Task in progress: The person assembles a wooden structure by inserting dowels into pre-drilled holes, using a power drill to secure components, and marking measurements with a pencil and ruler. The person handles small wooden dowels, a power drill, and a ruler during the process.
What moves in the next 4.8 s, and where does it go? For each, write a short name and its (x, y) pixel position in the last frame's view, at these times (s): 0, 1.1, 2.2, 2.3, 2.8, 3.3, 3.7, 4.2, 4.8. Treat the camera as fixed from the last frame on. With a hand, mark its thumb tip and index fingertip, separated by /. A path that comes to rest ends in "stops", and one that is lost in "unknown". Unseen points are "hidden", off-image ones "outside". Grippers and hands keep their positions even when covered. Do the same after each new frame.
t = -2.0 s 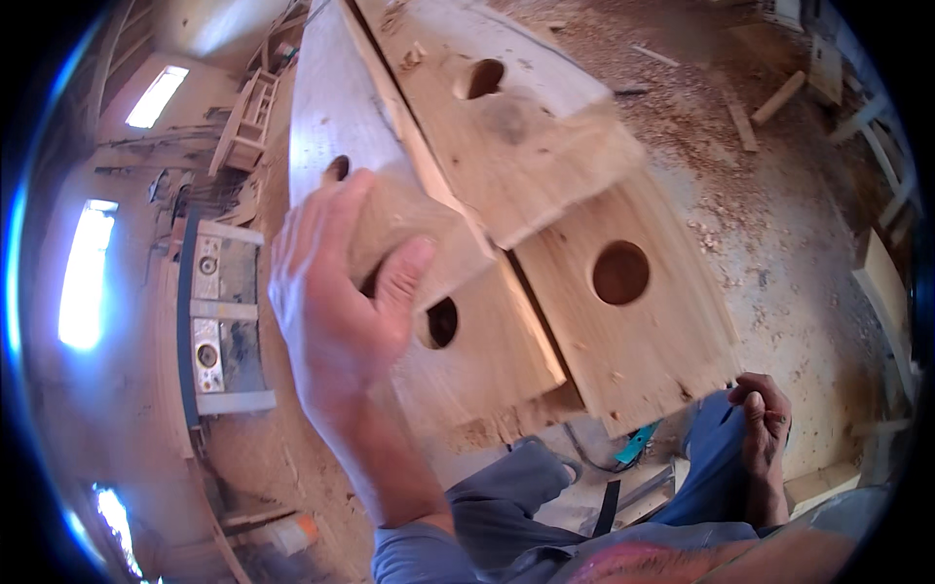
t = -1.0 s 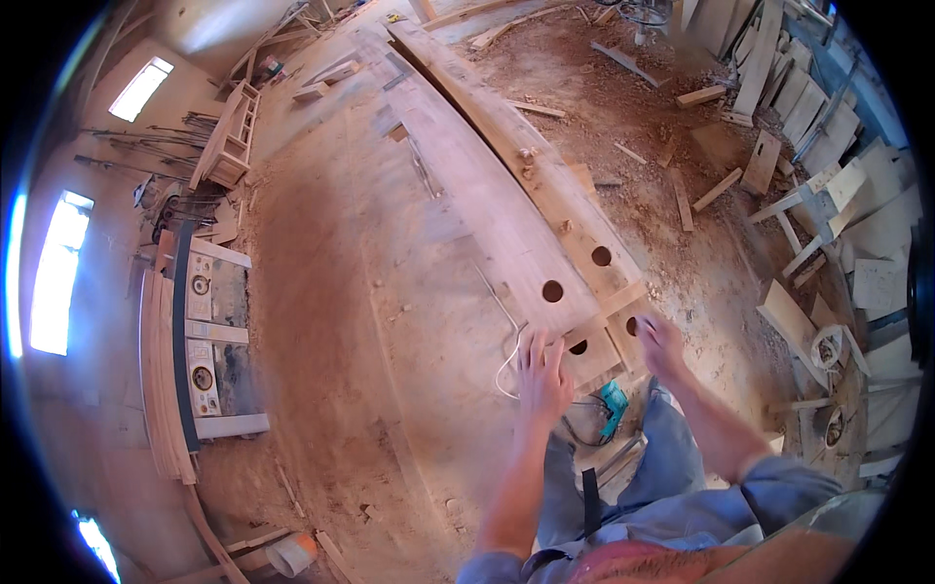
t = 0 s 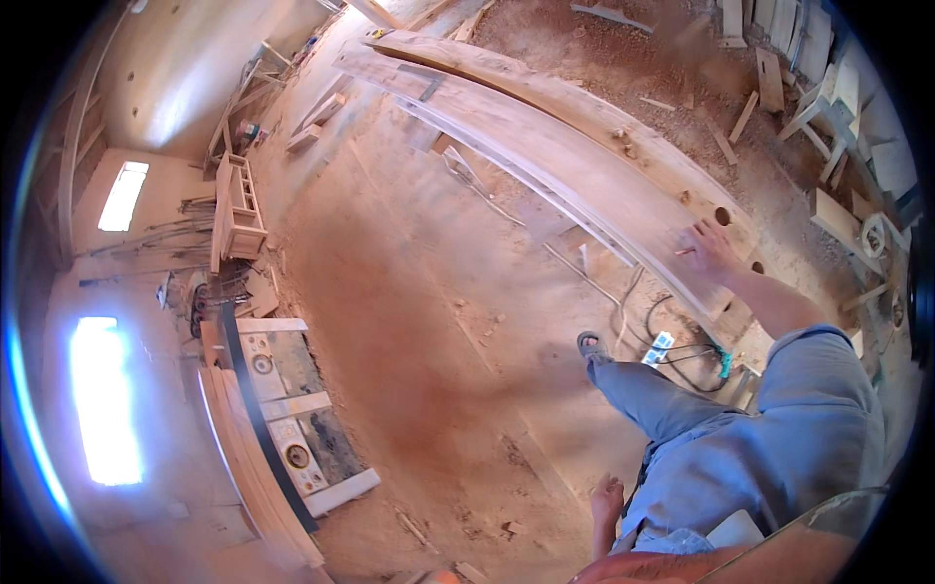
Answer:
metal try square: (425, 77) hidden (499, 215) (515, 285) (621, 380) (658, 399) (710, 431) (673, 410) (663, 390)
red and white pencil: (685, 251) hidden (666, 214) (663, 213) (667, 221) (662, 227) (794, 274) (765, 392) (761, 404)
small low wooden stool: (745, 388) (745, 388) (745, 388) (745, 388) (745, 388) (745, 388) (745, 388) (745, 388) (765, 413)
left hand: (618, 482)/(609, 477) (450, 105)/(439, 94) (495, 238)/(481, 216) (511, 295)/(491, 273) (599, 395)/(588, 377) (646, 406)/(631, 392) (698, 450)/(681, 444) (668, 426)/(669, 427) (659, 404)/(663, 403)
right hand: (686, 254)/(687, 236) (684, 251)/(701, 245) (674, 222)/(681, 213) (675, 223)/(682, 212) (682, 232)/(685, 221) (676, 233)/(680, 223) (786, 277)/(782, 273) (773, 396)/(775, 397) (769, 396)/(760, 399)

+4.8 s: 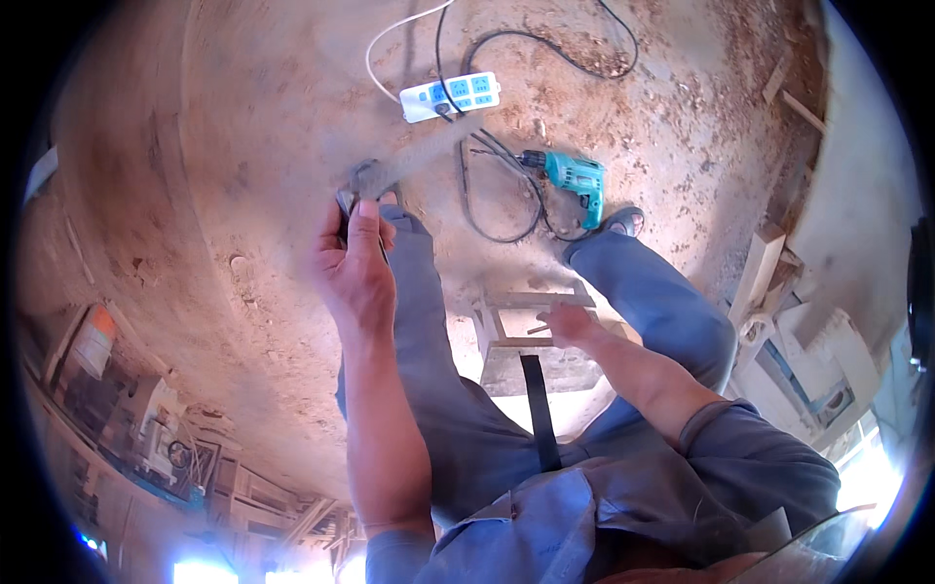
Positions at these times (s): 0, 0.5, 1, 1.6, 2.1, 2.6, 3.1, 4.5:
metal try square: (397, 165) (344, 153) (392, 89) (464, 223) (752, 199) hidden hidden (244, 96)
red and white pencil: (539, 328) hidden hidden (748, 314) (802, 292) hidden hidden (852, 321)
left hand: (369, 197)/(381, 202) (282, 263)/(289, 238) (274, 231)/(283, 230) (321, 372)/(328, 353) (463, 377)/(451, 330) (250, 127)/(288, 104) (213, 118)/(241, 84) (241, 295)/(259, 276)
right hand: (559, 331)/(542, 318) (523, 340)/(518, 337) (599, 246)/(587, 231) (732, 314)/(728, 299) (801, 276)/(802, 264) unknown

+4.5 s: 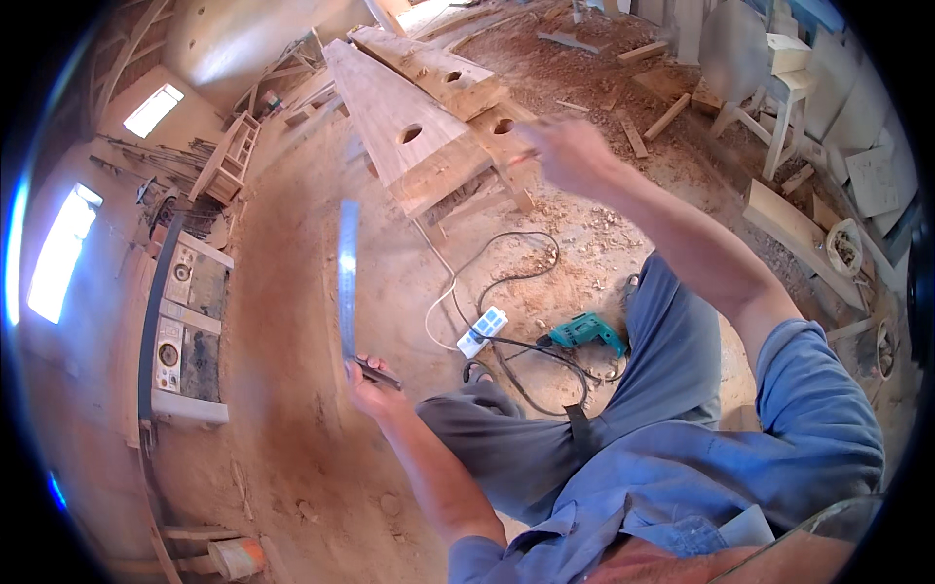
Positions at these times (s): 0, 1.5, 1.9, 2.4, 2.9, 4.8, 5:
metal try square: (348, 289) (447, 172) (450, 173) (450, 174) (445, 175) (432, 185) (431, 186)
red and white pencil: (523, 156) (569, 108) (572, 107) (575, 106) (590, 89) (497, 118) (501, 131)
left hand: (349, 363)/(357, 358) (399, 230)/(386, 202) (396, 228)/(384, 201) (396, 225)/(383, 197) (398, 222)/(374, 189) stops
right hand: (532, 155)/(510, 137) (533, 118)/(521, 112) (536, 118)/(523, 111) (537, 118)/(526, 109) (551, 110)/(546, 103) (465, 125)/(465, 143) (465, 147)/(462, 150)

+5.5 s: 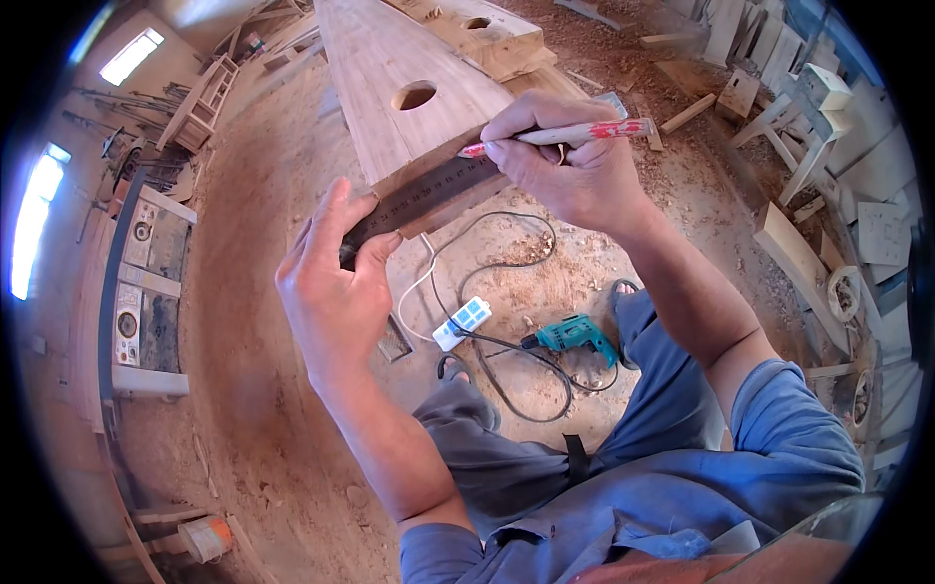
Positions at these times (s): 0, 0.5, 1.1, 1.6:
red and white pencil: (558, 137) (555, 138) (572, 124) (556, 139)
right hand: (496, 149)/(490, 150) (496, 152)/(488, 149) (512, 132)/(505, 118) (502, 154)/(489, 149)

